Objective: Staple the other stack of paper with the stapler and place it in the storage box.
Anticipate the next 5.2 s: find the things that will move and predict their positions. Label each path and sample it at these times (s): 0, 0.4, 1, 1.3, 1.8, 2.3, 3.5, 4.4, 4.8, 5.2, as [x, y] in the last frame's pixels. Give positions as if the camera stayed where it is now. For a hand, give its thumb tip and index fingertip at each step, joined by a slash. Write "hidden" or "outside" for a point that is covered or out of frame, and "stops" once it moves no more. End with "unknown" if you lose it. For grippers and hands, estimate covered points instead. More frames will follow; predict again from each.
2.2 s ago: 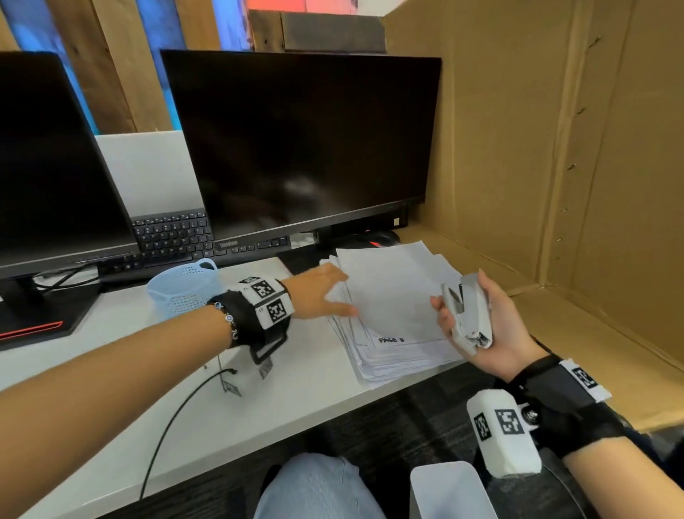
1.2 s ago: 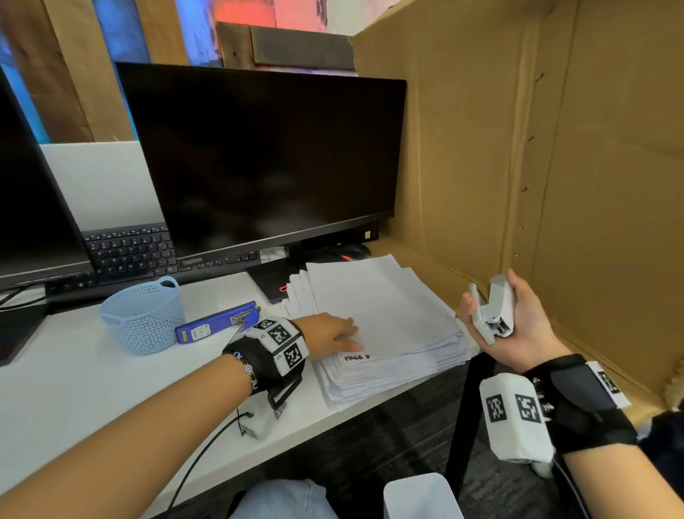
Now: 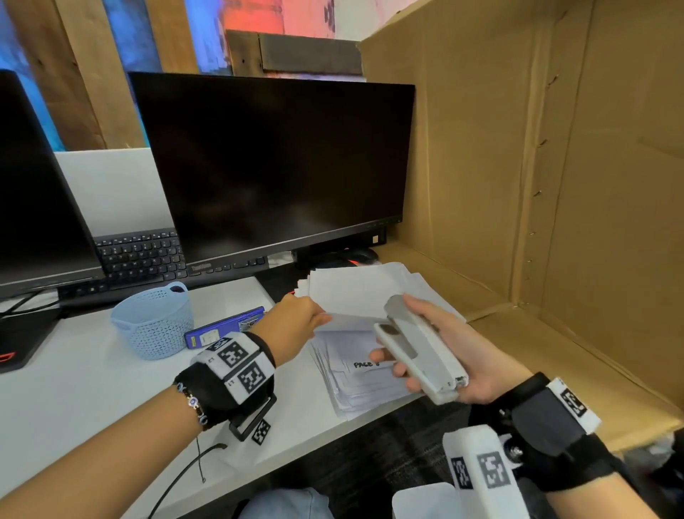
white-grey stapler: [422, 348] [384, 366] [390, 354] [384, 354] [385, 372] [366, 404] [373, 399] [376, 383] [370, 387] [371, 390]
thin set of white paper sheets: [361, 295] [360, 303] [342, 311] [329, 318] [320, 321] [325, 316] [328, 330] [322, 331] stops
left hand: [328, 315]/[320, 326] [331, 351]/[329, 352] [301, 350]/[303, 350] [296, 368]/[289, 315] [297, 369]/[313, 355] [309, 345]/[316, 311] [330, 347]/[335, 304] [319, 346]/[323, 303] stops
right hand: [403, 298]/[377, 334] [370, 314]/[340, 353] [386, 299]/[340, 330] [376, 307]/[350, 324] [364, 322]/[349, 350] [336, 355]/[317, 401] [351, 332]/[327, 365] [362, 318]/[325, 359] [357, 322]/[322, 360] [353, 327]/[322, 365]

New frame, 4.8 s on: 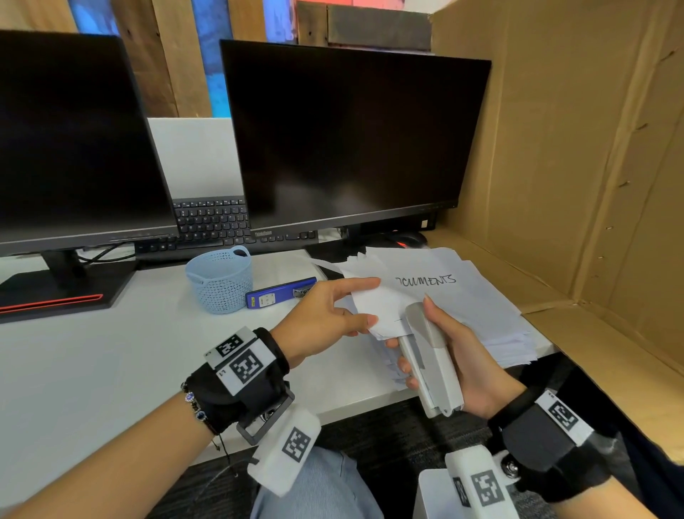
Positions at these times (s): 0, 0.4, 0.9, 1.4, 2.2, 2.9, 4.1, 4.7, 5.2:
white-grey stapler: [430, 360] [430, 362] [435, 362] [442, 362] [443, 361] [443, 364] [476, 313] [461, 312] [450, 310]
thin set of white paper sheets: [376, 303] [377, 304] [380, 303] [377, 304] [379, 306] [379, 307] [317, 310] [307, 324] [294, 321]
left hand: [377, 316]/[380, 277] [378, 319]/[381, 279] [376, 318]/[378, 277] [371, 318]/[374, 277] [375, 321]/[379, 279] [379, 323]/[381, 280] [299, 326]/[294, 287] [279, 353]/[285, 309] [271, 337]/[286, 325]
right hand: [421, 297]/[383, 329] [416, 301]/[384, 333] [425, 296]/[393, 335] [436, 291]/[395, 328] [432, 293]/[395, 330] [425, 296]/[403, 333] [441, 280]/[451, 303] [362, 303]/[372, 264] [321, 367]/[317, 358]

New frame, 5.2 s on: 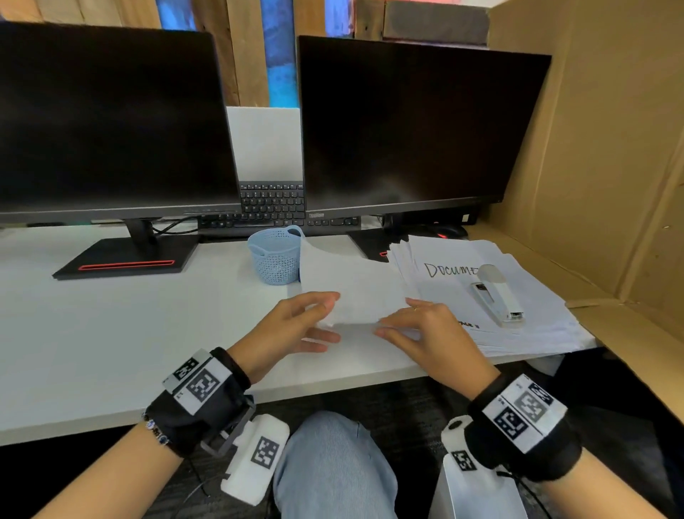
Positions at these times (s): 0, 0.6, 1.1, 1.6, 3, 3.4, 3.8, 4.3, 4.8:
thin set of white paper sheets: [353, 289] [364, 304] [354, 322] [341, 319] [298, 312] [322, 327] [347, 336] [446, 360] [547, 438]
left hand: [334, 300]/[344, 293] [316, 308]/[325, 313] [310, 306]/[315, 303] [307, 301]/[285, 278] [302, 283]/[303, 266] [321, 284]/[326, 274] [311, 277]/[306, 263] [386, 393]/[375, 370] [451, 479]/[454, 421]
right hand: [375, 331]/[370, 324] [395, 320]/[398, 286] [401, 323]/[397, 305] [367, 387]/[372, 330] [352, 350]/[365, 340] [350, 363]/[339, 359] [387, 374]/[381, 374] [502, 337]/[487, 330] [567, 408]/[586, 414]

